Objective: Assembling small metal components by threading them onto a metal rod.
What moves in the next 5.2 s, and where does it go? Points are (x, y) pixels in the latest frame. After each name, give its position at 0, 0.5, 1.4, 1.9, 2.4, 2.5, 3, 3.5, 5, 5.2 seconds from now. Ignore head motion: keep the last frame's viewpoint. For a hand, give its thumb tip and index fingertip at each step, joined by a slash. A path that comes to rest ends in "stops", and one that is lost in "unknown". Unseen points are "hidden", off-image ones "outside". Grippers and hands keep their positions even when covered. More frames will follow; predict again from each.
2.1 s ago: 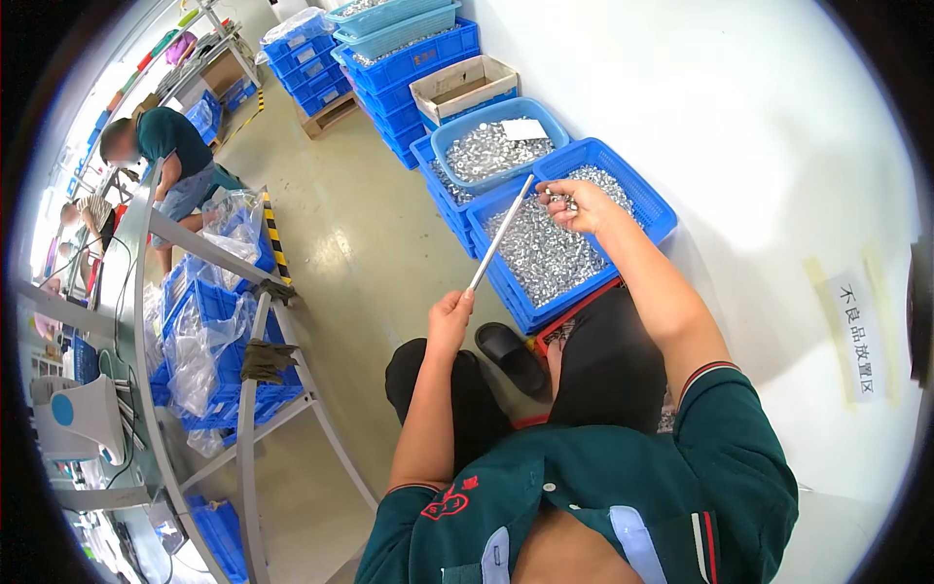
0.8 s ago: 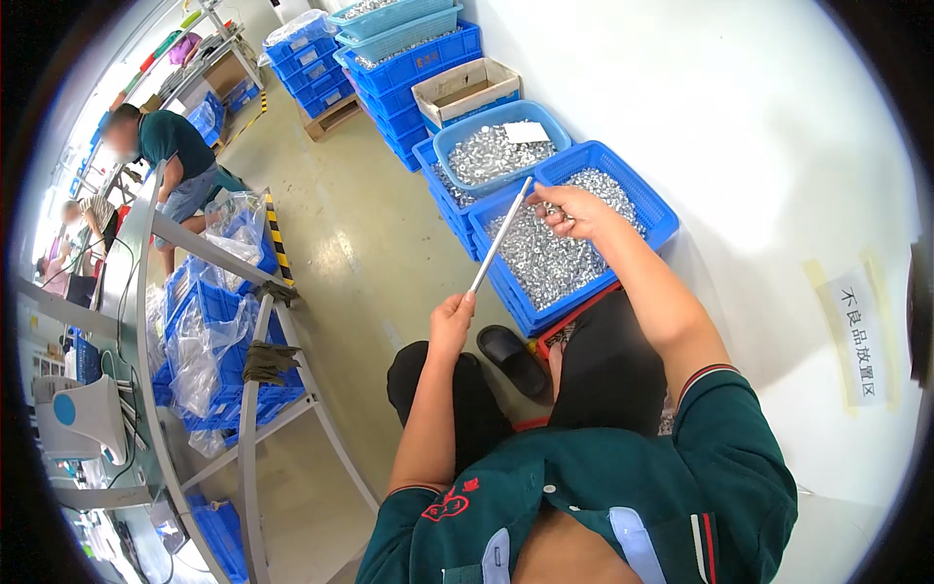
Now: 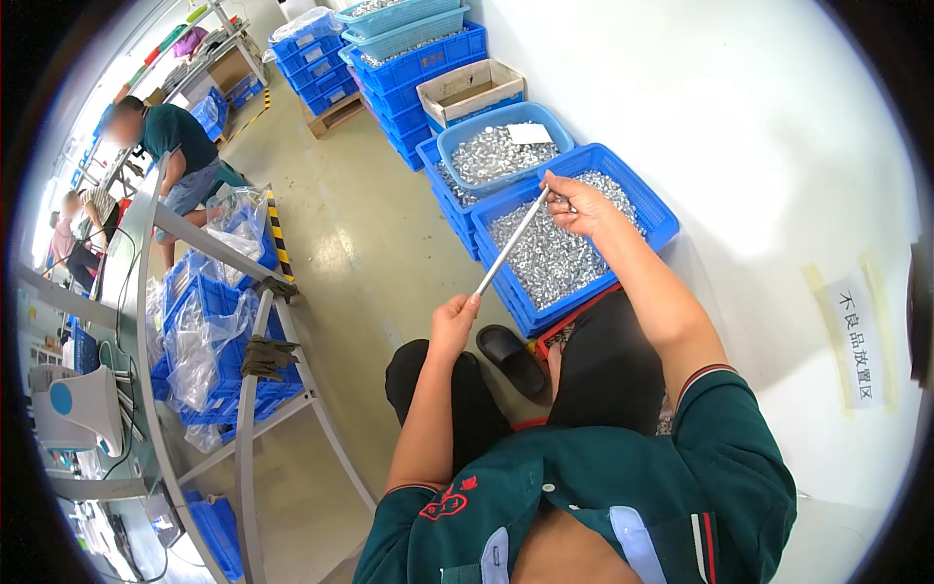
thin metal rod: (511, 242) (504, 243) (507, 239) (507, 240) (500, 240) (500, 239) (500, 238) (511, 239) (539, 270) (512, 292)
left hand: (476, 295)/(472, 316) (474, 293)/(471, 315) (472, 294)/(470, 315) (474, 296)/(471, 317) (472, 294)/(470, 313) (471, 293)/(470, 312) (469, 293)/(472, 312) (474, 297)/(474, 315) (523, 254)/(529, 278) (488, 301)/(500, 323)
right hand: (550, 173)/(547, 186) (534, 191)/(530, 200) (555, 180)/(550, 183) (545, 180)/(537, 183) (529, 184)/(528, 187) (532, 181)/(524, 188) (547, 183)/(538, 188) (559, 168)/(549, 180) (569, 228)/(557, 221) (588, 208)/(582, 199)

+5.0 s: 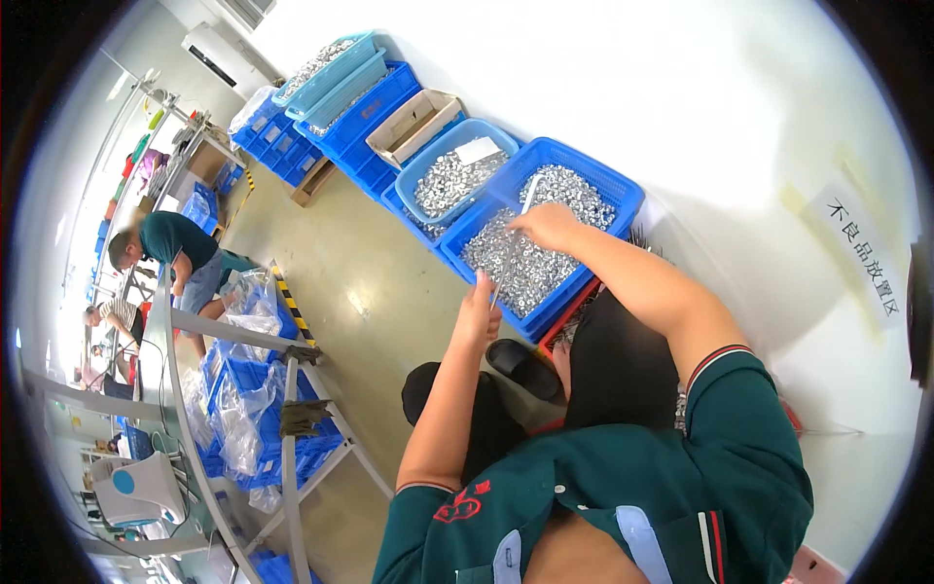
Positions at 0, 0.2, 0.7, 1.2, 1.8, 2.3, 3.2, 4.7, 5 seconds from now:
thin metal rod: (499, 285) (481, 312) (456, 256) (471, 267) (469, 264) (468, 266) (451, 258) (459, 262) (463, 263)
handful of small metal rings: hidden hidden (526, 221) (507, 215) (501, 211) (494, 211) (496, 224) (495, 209) (497, 205)
left hand: (476, 276)/(495, 294) (458, 328)/(479, 344) (439, 307)/(458, 324) (455, 322)/(463, 336) (455, 322)/(461, 337) (454, 323)/(460, 337) (444, 315)/(452, 332) (445, 323)/(451, 340) (448, 328)/(452, 343)
right hand: (523, 234)/(511, 230) (540, 207)/(533, 200) (504, 206)/(506, 216) (487, 190)/(489, 209) (480, 182)/(481, 200) (472, 191)/(478, 204) (473, 209)/(472, 218) (478, 188)/(479, 204) (481, 182)/(480, 198)

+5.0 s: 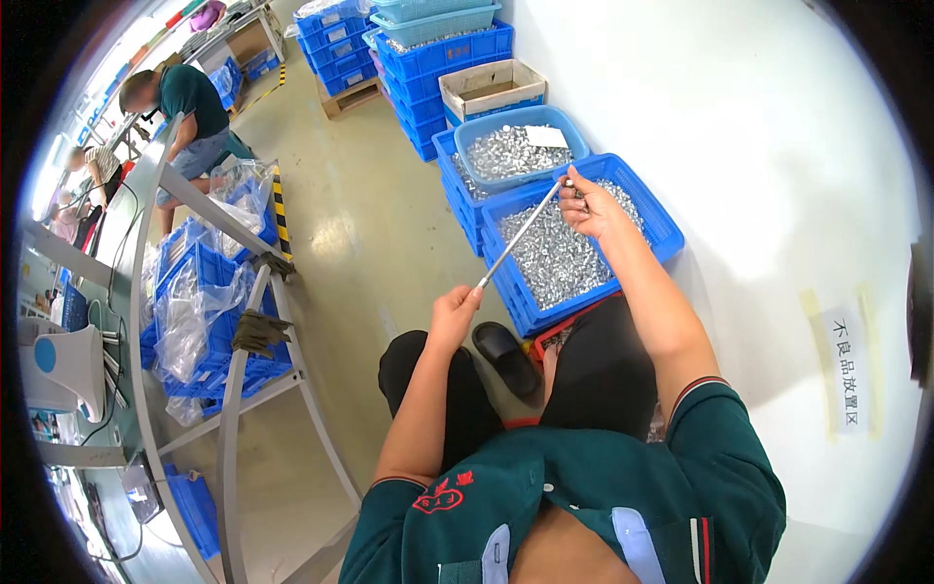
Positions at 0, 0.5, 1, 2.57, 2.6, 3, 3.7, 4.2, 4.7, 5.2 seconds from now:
thin metal rod: (521, 234) (519, 239) (515, 236) (516, 226) (515, 224) (506, 222) (513, 225) (445, 221) (338, 245) (253, 295)
handful of small metal rings: (576, 196) (572, 198) (565, 202) (537, 239) (531, 244) (557, 221) (568, 219) (503, 227) hidden hidden
left hand: (479, 291)/(475, 308) (477, 292)/(473, 309) (478, 289)/(475, 307) (482, 285)/(479, 303) (481, 283)/(479, 302) (475, 281)/(473, 301) (474, 286)/(473, 304) (425, 293)/(430, 311) (365, 317)/(379, 330) (325, 336)/(342, 347)
right hand: (571, 168)/(563, 182) (557, 175)/(556, 189) (554, 173)/(542, 189) (514, 227)/(516, 232) (507, 235)/(509, 240) (543, 212)/(535, 211) (555, 203)/(547, 205) (484, 213)/(482, 230) (447, 301)/(447, 308) (429, 252)/(433, 246)

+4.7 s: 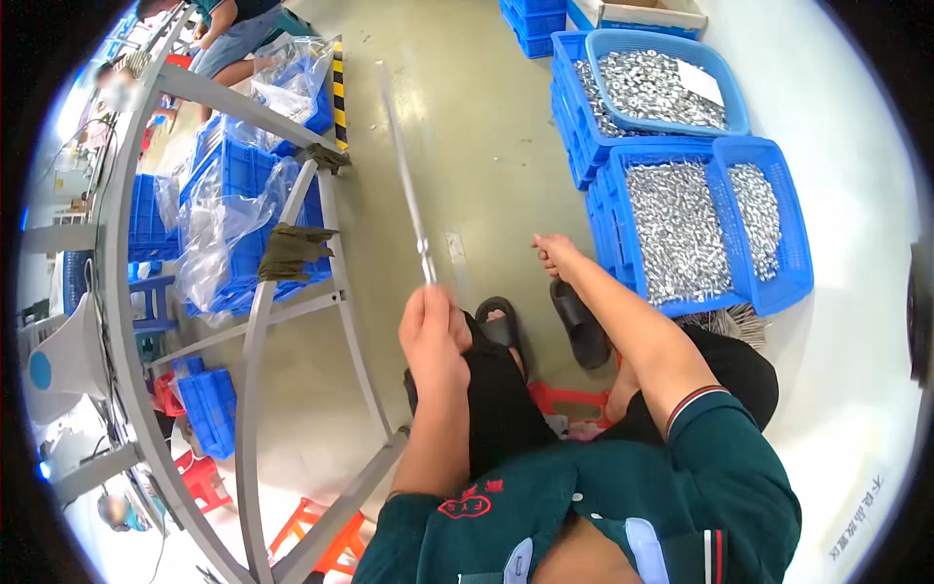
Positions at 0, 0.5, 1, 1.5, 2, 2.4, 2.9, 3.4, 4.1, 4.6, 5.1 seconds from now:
thin metal rod: (404, 172) (276, 231) (251, 276) (344, 257) (553, 201) (677, 228) (692, 223) (692, 201) (684, 204) (686, 220) (683, 219)
handful of small metal rings: hidden hidden hidden hidden (678, 121) (797, 229) (796, 235) (786, 211) (762, 217) (769, 219) (776, 219)
left hand: (434, 287)/(450, 308) (373, 302)/(395, 317) (342, 322)/(366, 337) (382, 342)/(399, 354) (491, 301)/(494, 324) (591, 289)/(578, 308) (614, 273)/(602, 288) (625, 252)/(611, 266) (608, 255)/(586, 269) (602, 266)/(585, 281) (600, 265)/(582, 273)
right hand: (537, 236)/(534, 243) (523, 162)/(529, 156) (505, 139)/(508, 132) (516, 213)/(519, 212) (668, 93)/(671, 104) (807, 197)/(800, 200) (804, 205)/(799, 212) (786, 181)/(767, 180) (769, 181)/(754, 194) (783, 176)/(762, 190) (775, 175)/(758, 195)

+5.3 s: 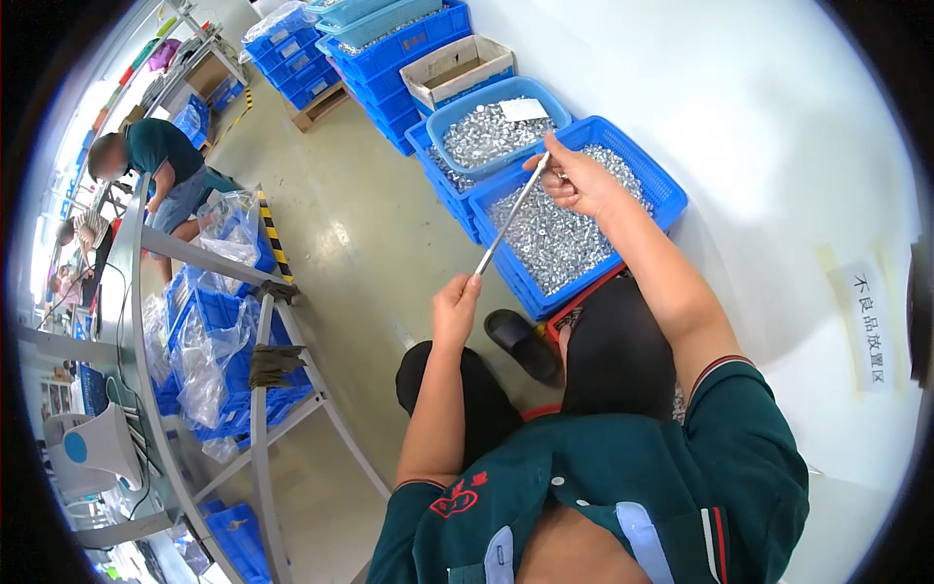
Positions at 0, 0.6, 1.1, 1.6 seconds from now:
right hand: (549, 138)/(534, 168) (560, 153)/(555, 173) (566, 148)/(560, 156) (554, 143)/(544, 149)

